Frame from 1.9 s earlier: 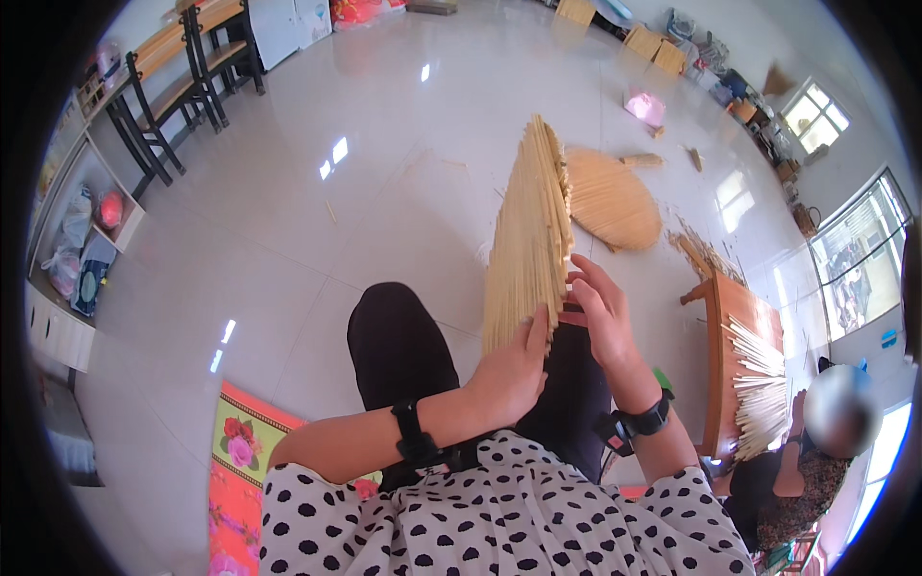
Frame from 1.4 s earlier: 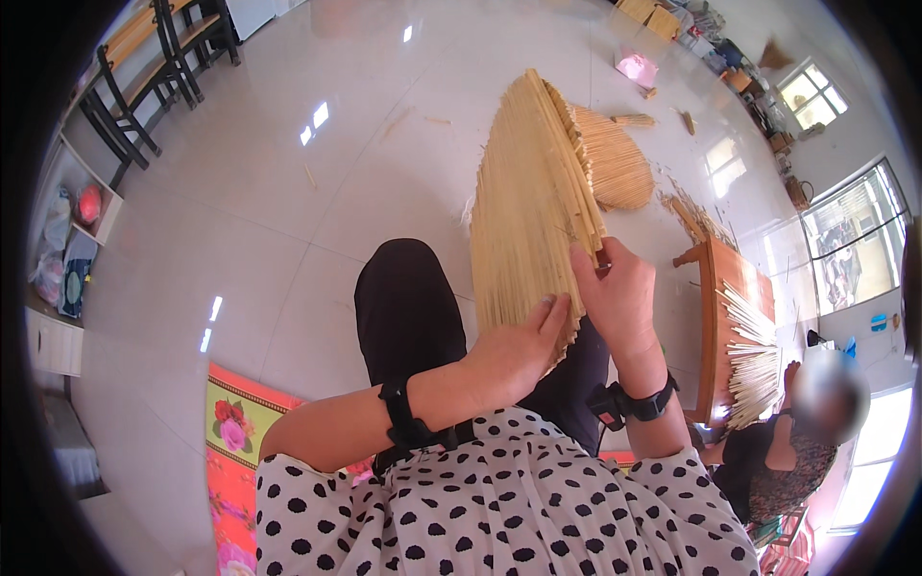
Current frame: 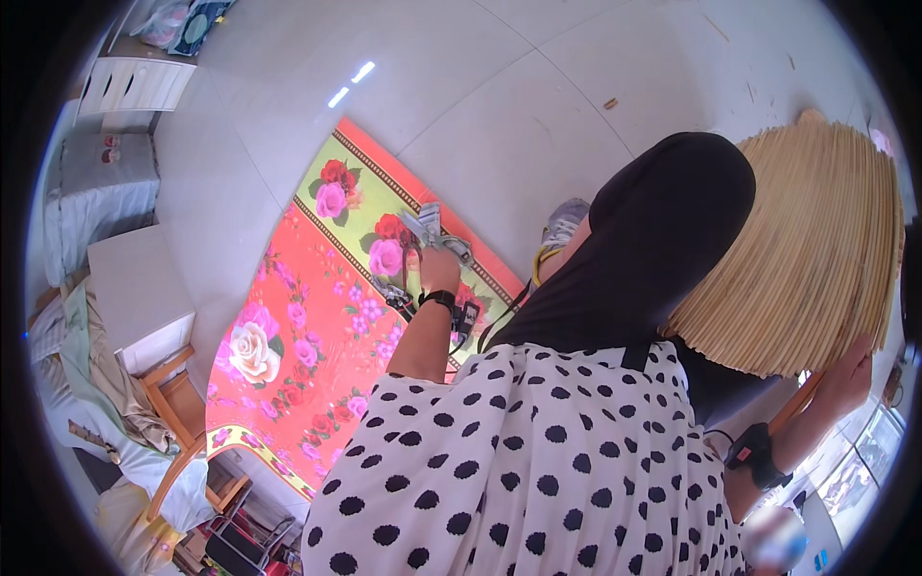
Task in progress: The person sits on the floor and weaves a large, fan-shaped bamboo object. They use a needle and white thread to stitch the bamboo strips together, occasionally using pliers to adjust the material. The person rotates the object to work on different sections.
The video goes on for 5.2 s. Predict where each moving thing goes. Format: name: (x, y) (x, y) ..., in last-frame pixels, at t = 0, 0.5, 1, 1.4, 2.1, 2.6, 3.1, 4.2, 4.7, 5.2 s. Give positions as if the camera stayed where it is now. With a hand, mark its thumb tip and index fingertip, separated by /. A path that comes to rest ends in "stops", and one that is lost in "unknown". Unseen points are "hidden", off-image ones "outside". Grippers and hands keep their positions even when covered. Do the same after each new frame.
large round woven bamboo mat: (807, 248) (803, 259) (834, 284) (843, 286) (851, 281) (851, 261) (845, 255) (837, 264) stops
dark metal pliers: (411, 265) (396, 221) (378, 165) (785, 289) (786, 340) (786, 339) (789, 318) (720, 307) (762, 295) (778, 342)
left hand: (447, 251)/(426, 253) (403, 262)/(397, 258) (370, 165)/(383, 162) (749, 310)/(741, 305) (750, 362)/(760, 343) (753, 355)/(791, 315) (754, 338)/(793, 293) (712, 310)/(716, 310) (719, 344)/(771, 291) (725, 367)/(776, 331)
right hand: (865, 334)/(859, 339) (834, 337)/(826, 347) (830, 344)/(814, 366) (815, 347)/(804, 369) (807, 351)/(801, 370) (792, 346)/(792, 360) (801, 334)/(804, 339) (793, 343)/(809, 337) (764, 381)/(784, 372) (740, 371)/(745, 375)

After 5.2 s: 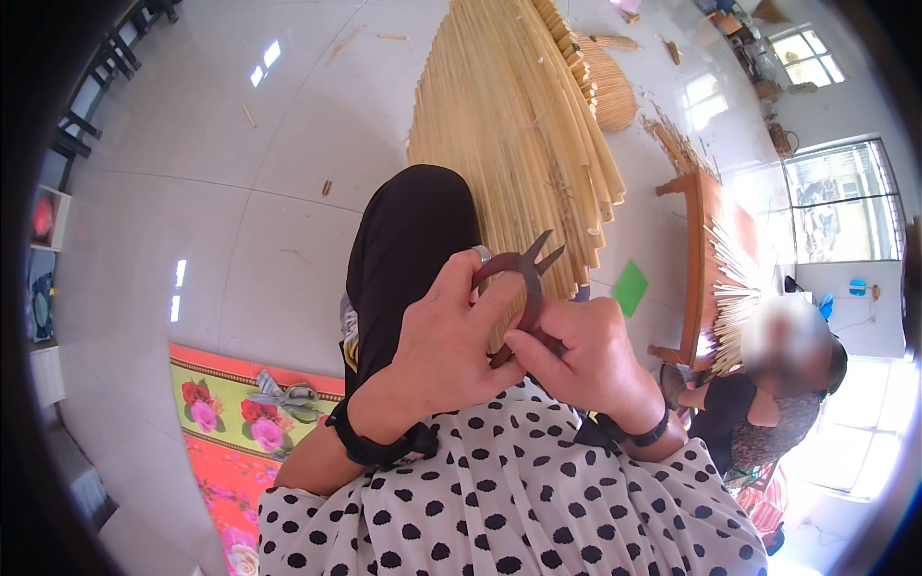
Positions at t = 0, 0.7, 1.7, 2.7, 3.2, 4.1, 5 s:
large round woven bamboo mat: (514, 144) (508, 134) (484, 121) (509, 162) (534, 153) (478, 127) (395, 128)
dark metal pliers: (519, 281) (542, 249) (516, 251) (261, 400) hidden hidden hidden
needle with white thread: hidden hidden (532, 196) (471, 262) (471, 262) hidden hidden
left hand: (509, 339)/(519, 268) (521, 319)/(525, 268) (502, 327)/(506, 297) (270, 407)/(260, 394) (264, 347)/(251, 333) (467, 214)/(477, 165) (335, 287)/(303, 227)
right hand: (507, 340)/(520, 335) (578, 243)/(597, 232) (549, 214)/(564, 208) (606, 181)/(633, 175) (581, 225)/(600, 213) (525, 331)/(539, 215) (538, 340)/(536, 223)

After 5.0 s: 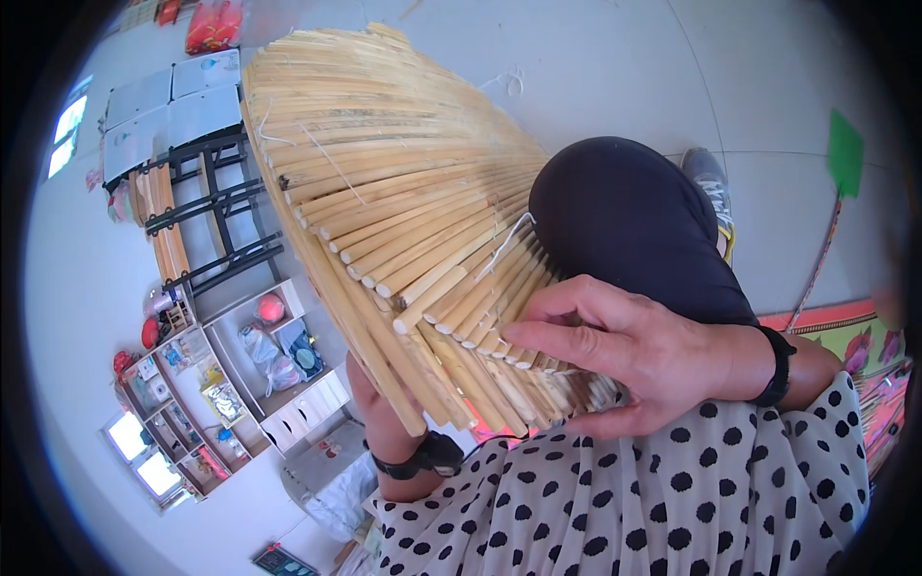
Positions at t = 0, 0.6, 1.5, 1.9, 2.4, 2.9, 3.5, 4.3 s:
large round woven bamboo mat: (403, 209) (403, 215) (399, 219) (407, 215) (390, 215) (391, 214) (403, 236) (410, 238)
left hand: (430, 369)/(394, 334) (384, 373)/(373, 326) (376, 370)/(359, 324) (377, 345)/(349, 300) (390, 328)/(397, 279) (433, 351)/(434, 310) (421, 345)/(419, 311) (425, 326)/(441, 320)
right hand: (573, 421)/(508, 327) (550, 424)/(500, 327) (518, 361)/(500, 316) (553, 349)/(530, 320) (525, 419)/(485, 297) (520, 431)/(472, 321) (551, 429)/(486, 354) (554, 400)/(514, 301)

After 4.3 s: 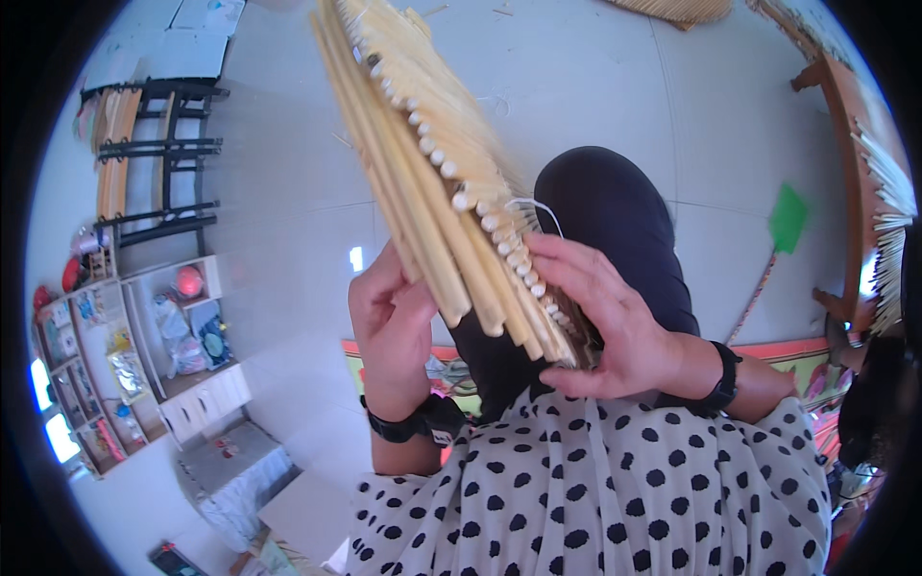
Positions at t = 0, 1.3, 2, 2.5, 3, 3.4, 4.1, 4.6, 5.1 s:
large round woven bamboo mat: (439, 180) (452, 175) (498, 158) (502, 143) (516, 127) (523, 161) (505, 148) (508, 139) (533, 117)
needle with white thread: hidden (448, 274) (459, 278) (479, 295) (613, 284) (599, 258) (577, 208) (481, 211) hidden
left hand: (431, 275)/(450, 272) (598, 300)/(556, 303) (637, 311)/(602, 299) (640, 292)/(597, 289) (596, 321)/(581, 313) (568, 271)/(559, 267) (551, 218)/(539, 216) (428, 239)/(416, 215) (427, 383)/(420, 379)
right hand: (544, 376)/(535, 259) (590, 133)/(614, 49) (596, 73)/(607, 51) (647, 68)/(644, 50) (679, 191)/(675, 151) (646, 174)/(644, 141) (625, 120)/(617, 98) (631, 109)/(614, 82) (684, 55)/(667, 46)

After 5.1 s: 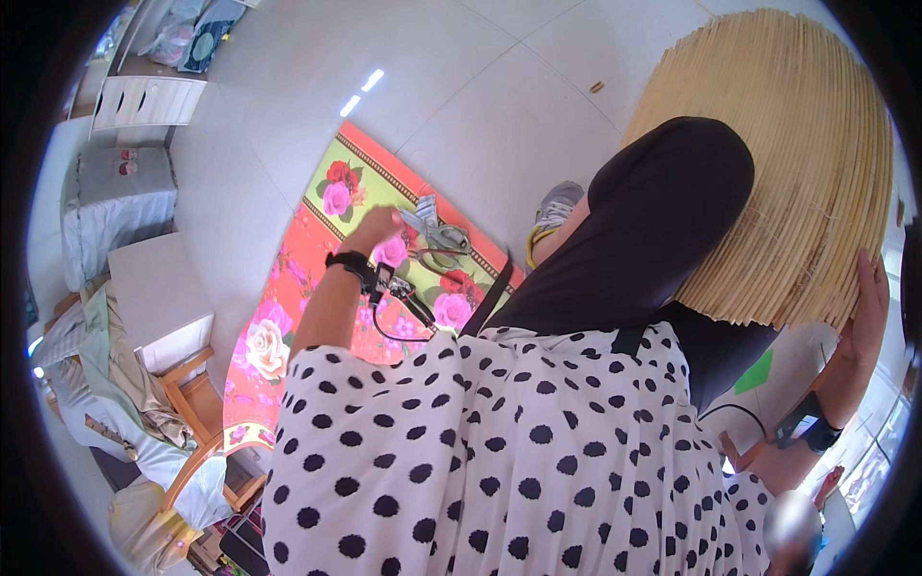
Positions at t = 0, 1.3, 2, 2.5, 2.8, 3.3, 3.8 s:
large round woven bamboo mat: (778, 166) (791, 170) (797, 168) (798, 160) stops
needle with white thread: hidden (540, 120) (759, 243) (781, 232) (792, 223) (774, 203) (758, 257)
left hand: (405, 229)/(396, 220) (547, 120)/(553, 94) (759, 229)/(753, 225) (788, 220)/(782, 238) (802, 217)/(799, 235) (785, 184)/(784, 175) (716, 252)/(735, 243)
right hand: (863, 252)/(852, 234) (847, 253)/(852, 228) (843, 242)/(844, 219) (871, 280)/(888, 262) (725, 320)/(747, 274) (760, 269)/(750, 267) (842, 284)/(819, 284)

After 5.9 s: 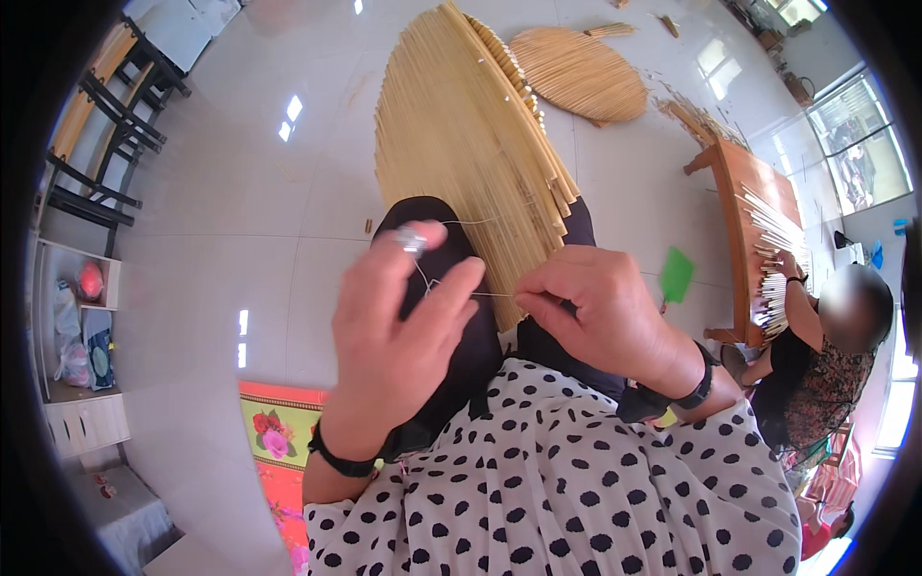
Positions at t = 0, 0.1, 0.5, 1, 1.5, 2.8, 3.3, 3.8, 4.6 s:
large round woven bamboo mat: (473, 151) (473, 151) (473, 151) (473, 151) (473, 151) (497, 156) (498, 160) (476, 165) (472, 164)
needle with white thread: (454, 289) (465, 291) (471, 271) (468, 286) (466, 307) hidden hidden (436, 258) (514, 217)
left hand: (461, 301)/(467, 271) (436, 293)/(433, 260) (462, 296)/(444, 290) (442, 312)/(437, 264) (404, 318)/(408, 309) unknown
right hand: (525, 299)/(527, 291) (532, 298)/(534, 290) (550, 282)/(555, 285) (549, 298)/(553, 297) (564, 273)/(563, 269) (530, 231)/(548, 186) (532, 231)/(548, 183) (532, 235)/(545, 199) (558, 230)/(569, 220)

